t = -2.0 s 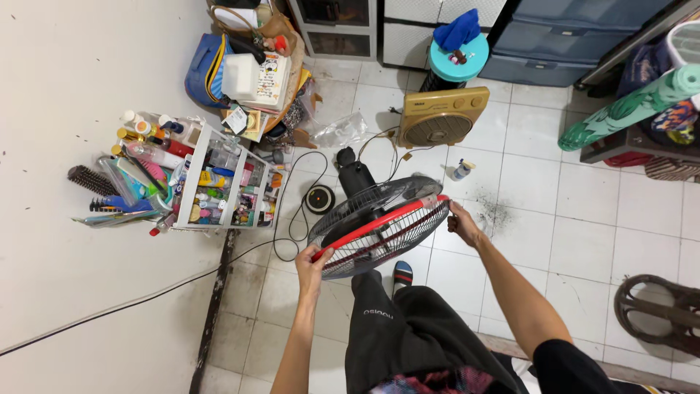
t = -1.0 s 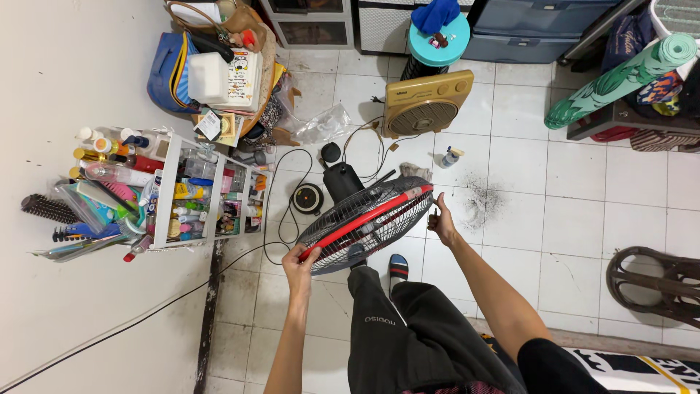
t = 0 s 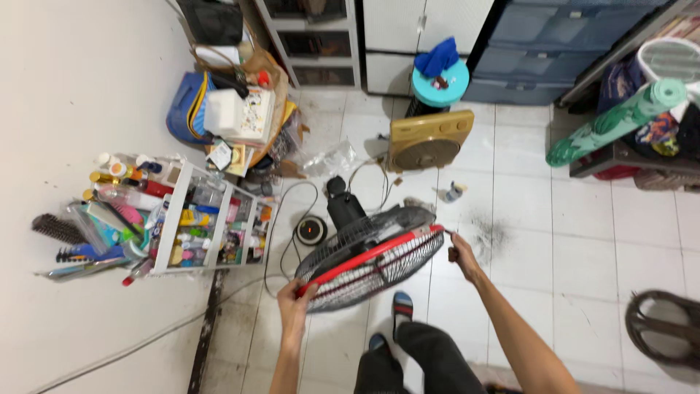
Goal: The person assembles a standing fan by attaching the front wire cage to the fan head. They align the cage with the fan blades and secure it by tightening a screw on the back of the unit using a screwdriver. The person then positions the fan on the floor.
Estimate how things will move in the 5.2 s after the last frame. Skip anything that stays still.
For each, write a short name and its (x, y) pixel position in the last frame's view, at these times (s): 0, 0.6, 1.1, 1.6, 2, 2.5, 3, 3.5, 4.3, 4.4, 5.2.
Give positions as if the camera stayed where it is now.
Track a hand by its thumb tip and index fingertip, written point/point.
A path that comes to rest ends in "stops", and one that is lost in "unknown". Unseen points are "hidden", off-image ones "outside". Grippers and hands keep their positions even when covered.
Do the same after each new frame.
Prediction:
red-rimmed front wire fan cage: (372, 268) (360, 251) (355, 242) (357, 253) (359, 249) (363, 247) (352, 250) (353, 253) (358, 243) stops
left hand: (315, 284)/(309, 291) (289, 262)/(291, 270) (267, 265)/(276, 263) (274, 267)/(280, 267) (276, 271)/(285, 267) (298, 286)/(301, 285) (281, 285)/(284, 286) (283, 285)/(288, 284) (296, 288)/(297, 290) (297, 289)/(299, 291) (291, 284)/(293, 285)
right hand: (452, 232)/(442, 232) (428, 233)/(427, 217) (449, 217)/(438, 220) (447, 228)/(438, 227) (449, 219)/(438, 218) (440, 205)/(432, 205) (437, 203)/(426, 207) (437, 210)/(429, 205) (416, 230)/(413, 225) stops

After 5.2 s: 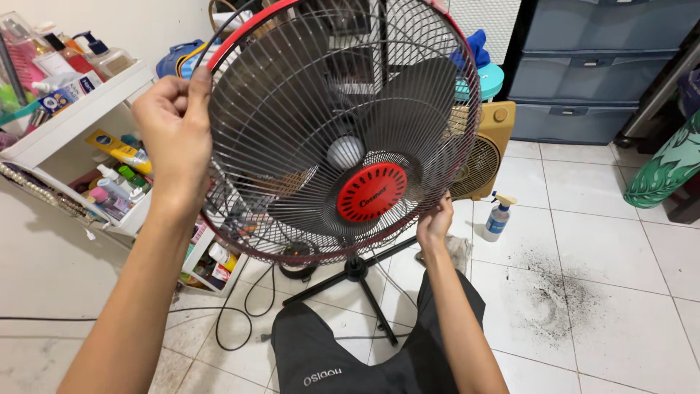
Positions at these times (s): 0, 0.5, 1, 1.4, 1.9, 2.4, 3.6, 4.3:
red-rimmed front wire fan cage: (345, 134) (349, 136) (355, 135) (364, 135) (363, 128) (362, 121) (358, 134) (354, 132)
left hand: (203, 69)/(211, 98) (202, 71)/(210, 98) (198, 79)/(208, 101) (204, 88)/(211, 97) (202, 83)/(204, 70) (202, 76)/(204, 67) (204, 63)/(206, 49) (196, 61)/(195, 37)
right hand: (442, 193)/(439, 182) (447, 195)/(445, 183) (450, 192)/(449, 183) (453, 195)/(451, 181) (452, 196)/(450, 184) (453, 198)/(449, 193) (453, 198)/(450, 184) (456, 197)/(452, 181)

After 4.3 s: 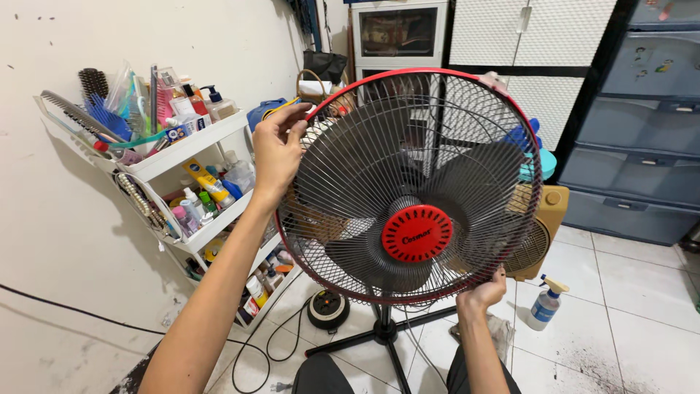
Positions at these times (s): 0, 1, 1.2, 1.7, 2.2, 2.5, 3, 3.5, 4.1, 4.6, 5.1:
red-rimmed front wire fan cage: (410, 192) (419, 178) (419, 177) (423, 177) (426, 177) (426, 177) (428, 181) (427, 185) (399, 185) (391, 184) (393, 194)
left hand: (304, 121)/(308, 105) (308, 124)/(309, 121) (306, 127)/(305, 126) (308, 123)/(306, 144) (292, 147)/(290, 140) (284, 227)/(286, 222) (292, 243)/(296, 240) (310, 272)/(318, 264) (308, 276)/(300, 255) (299, 279)/(297, 261) (293, 270)/(300, 261)
right hand: (499, 269)/(495, 253) (497, 261)/(491, 250) (498, 261)/(493, 248) (500, 261)/(492, 245) (498, 263)/(493, 246) (500, 264)/(493, 245) (502, 264)/(493, 244) (502, 265)/(493, 249) (493, 269)/(491, 261) (492, 264)/(493, 254) (528, 225)/(519, 219)

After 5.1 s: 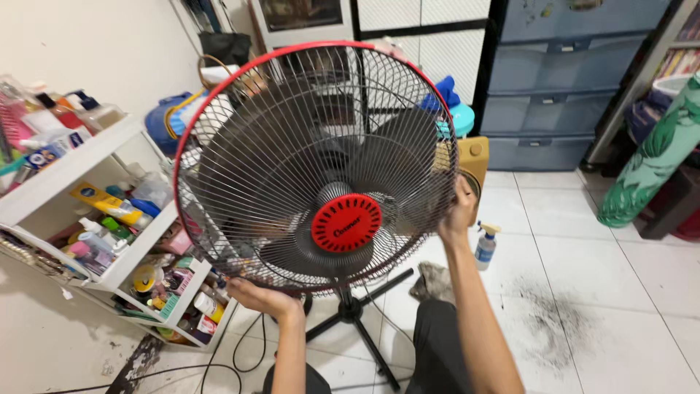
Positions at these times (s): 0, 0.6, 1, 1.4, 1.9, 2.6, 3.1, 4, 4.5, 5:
red-rimmed front wire fan cage: (322, 175) (324, 179) (323, 181) (329, 180) (328, 176) (328, 177) (325, 180) (339, 182) (328, 178) (333, 176)
small dark fastener clip: hidden hidden (415, 39) (355, 23) (343, 23) (420, 30) (415, 45) hidden hidden hidden
right hand: (455, 179)/(446, 174) (445, 103)/(445, 116) (381, 49)/(384, 55) (323, 46)/(331, 45) (318, 48)/(326, 47) (395, 46)/(389, 39) (391, 59)/(389, 52) (458, 221)/(448, 224) (414, 242)/(423, 218) (418, 243)/(424, 224)

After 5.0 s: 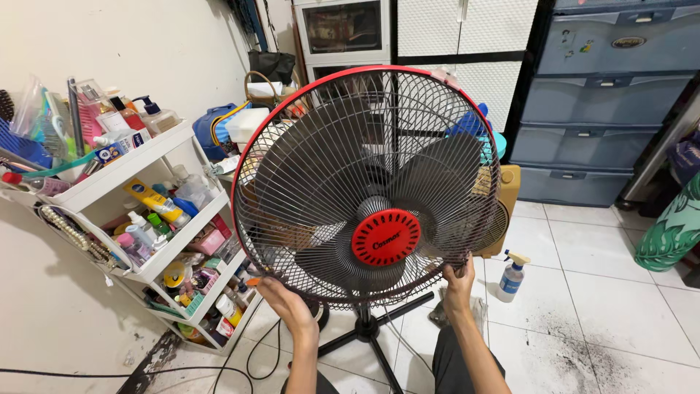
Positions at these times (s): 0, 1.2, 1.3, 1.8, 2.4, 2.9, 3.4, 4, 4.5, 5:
left hand: (267, 281)/(271, 271) (350, 188)/(384, 58) (351, 185)/(379, 57) (358, 147)/(349, 73) (357, 133)/(352, 95) (356, 138)/(358, 100) (356, 135)/(358, 98) (349, 148)/(376, 74) (354, 141)/(367, 85) (349, 142)/(364, 81)
right hand: (448, 265)/(453, 246) (440, 269)/(451, 247) (440, 268)/(450, 247) (439, 267)/(449, 249) (441, 270)/(450, 245) (440, 271)/(449, 245) (403, 305)/(407, 287) (400, 299)/(404, 284) (405, 296)/(406, 285) (449, 298)/(426, 290)

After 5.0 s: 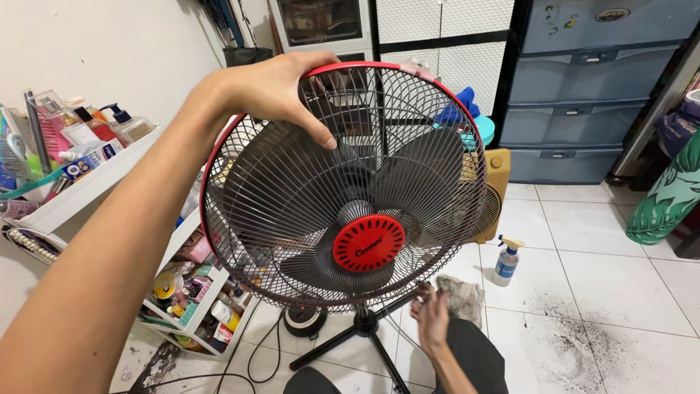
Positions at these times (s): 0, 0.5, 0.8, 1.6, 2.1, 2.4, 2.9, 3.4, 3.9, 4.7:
red-rimmed front wire fan cage: (348, 193) (334, 186) (345, 120) (430, 167) (422, 189) (416, 187) (416, 187) (415, 197) (416, 195) (412, 192)
small dark fastener clip: hidden (510, 238) (536, 164) (488, 180) (490, 153) (490, 152) (495, 151) (498, 158) (499, 152) hidden
left hand: (325, 146)/(339, 79) (311, 158)/(330, 81) (319, 132)/(340, 56) (430, 210)/(415, 119) (419, 207)/(429, 137) (426, 202)/(430, 139) (424, 223)/(427, 142) (430, 224)/(425, 137) (431, 226)/(426, 139) (427, 234)/(429, 141)
right hand: (446, 295)/(422, 288) (529, 218)/(504, 212) (534, 166)/(522, 153) (471, 158)/(468, 169) (484, 137)/(487, 152) (485, 137)/(488, 152) (488, 138)/(489, 152) (490, 145)/(489, 162) (473, 137)/(485, 156) (475, 145)/(477, 128)

